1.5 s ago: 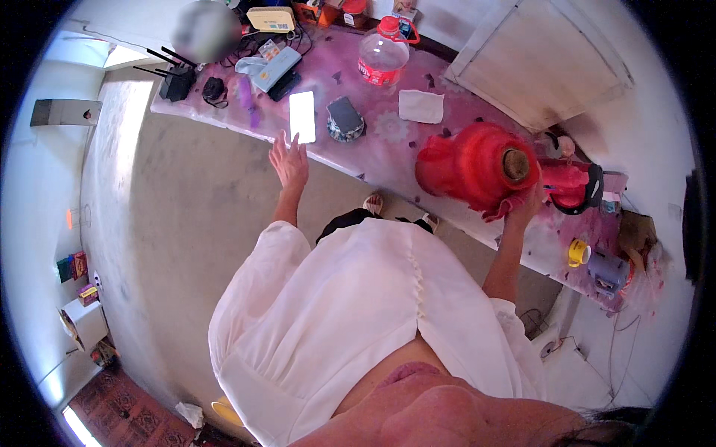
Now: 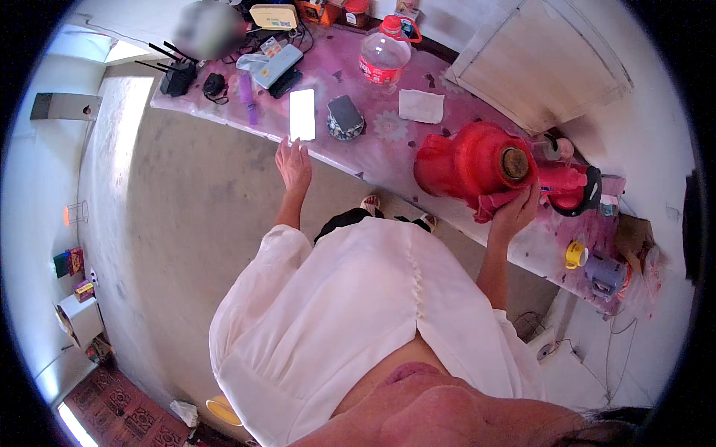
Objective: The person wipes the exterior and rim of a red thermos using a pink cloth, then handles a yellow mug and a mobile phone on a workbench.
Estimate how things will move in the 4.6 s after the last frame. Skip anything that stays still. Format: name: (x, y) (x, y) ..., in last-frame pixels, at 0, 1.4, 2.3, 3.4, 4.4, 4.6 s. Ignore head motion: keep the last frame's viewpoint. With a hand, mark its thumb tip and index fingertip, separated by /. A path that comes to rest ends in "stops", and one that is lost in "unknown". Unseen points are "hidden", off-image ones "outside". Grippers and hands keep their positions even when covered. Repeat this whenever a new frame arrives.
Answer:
left hand: (306, 148)/(301, 137) (296, 146)/(288, 135) (311, 107)/(303, 94) (306, 140)/(300, 127) (304, 144)/(296, 133) (311, 148)/(305, 136)

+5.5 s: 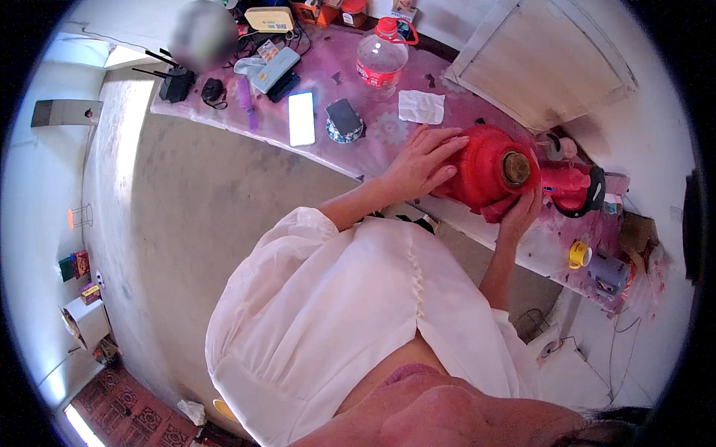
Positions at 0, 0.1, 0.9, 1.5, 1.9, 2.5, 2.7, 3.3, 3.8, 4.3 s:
red thermos with cork stopper: (483, 167) (487, 165) (490, 165) (489, 164) (487, 167) (492, 168) (489, 168) (489, 169) (474, 173) (458, 169)
pink cloth: (498, 209) (504, 207) (515, 202) (512, 203) (498, 211) (510, 210) (499, 211) (514, 208) (498, 215) (494, 201)
left hand: (453, 172)/(466, 139) (456, 173)/(468, 140) (451, 165)/(469, 140) (453, 163)/(469, 142) (450, 162)/(468, 144) (455, 162)/(473, 144) (452, 159)/(471, 144) (458, 144)/(464, 134) (432, 140)/(437, 138) (407, 137)/(419, 134)
right hand: (533, 184)/(536, 166) (537, 176)/(537, 160) (541, 164)/(534, 145) (544, 162)/(536, 140) (531, 186)/(531, 170) (539, 172)/(528, 156) (535, 182)/(530, 165) (538, 162)/(528, 144) (525, 176)/(518, 155) (505, 145)/(491, 127)

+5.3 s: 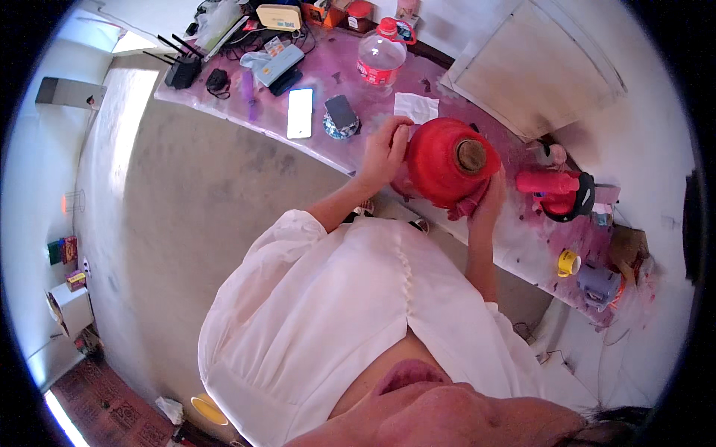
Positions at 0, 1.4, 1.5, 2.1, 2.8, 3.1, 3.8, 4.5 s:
left hand: (402, 127)/(409, 122) (313, 155)/(297, 139) (312, 156)/(295, 140) (311, 157)/(297, 140) (306, 155)/(292, 138) (305, 148)/(290, 132) (305, 143)/(292, 129) (304, 156)/(294, 143)

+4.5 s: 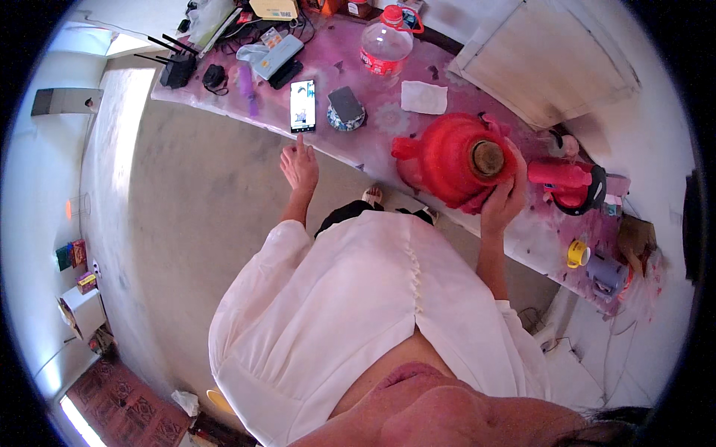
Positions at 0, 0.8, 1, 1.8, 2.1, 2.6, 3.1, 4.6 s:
left hand: (310, 149)/(299, 135) (306, 128)/(295, 114) (306, 145)/(295, 129) (312, 146)/(301, 129) (310, 150)/(296, 134) (315, 156)/(301, 140) (304, 135)/(292, 121) (405, 147)/(409, 135)

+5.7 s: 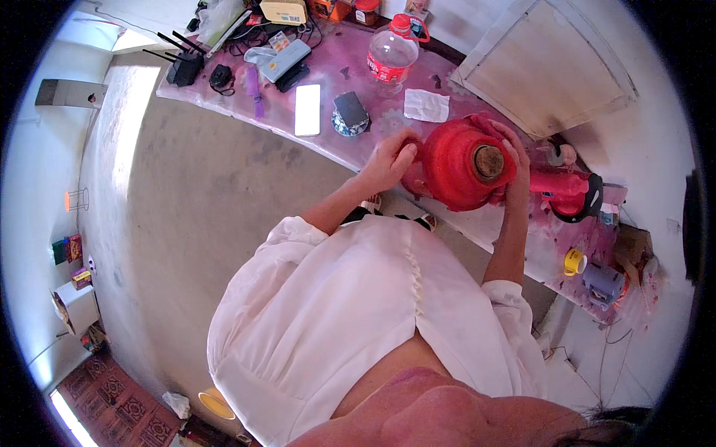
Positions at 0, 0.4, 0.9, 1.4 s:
pink cloth: (497, 136) (489, 206) (493, 204) (483, 205)
right hand: (507, 140)/(494, 124) (503, 174)/(495, 160) (506, 168)/(497, 153) (517, 170)/(512, 151)

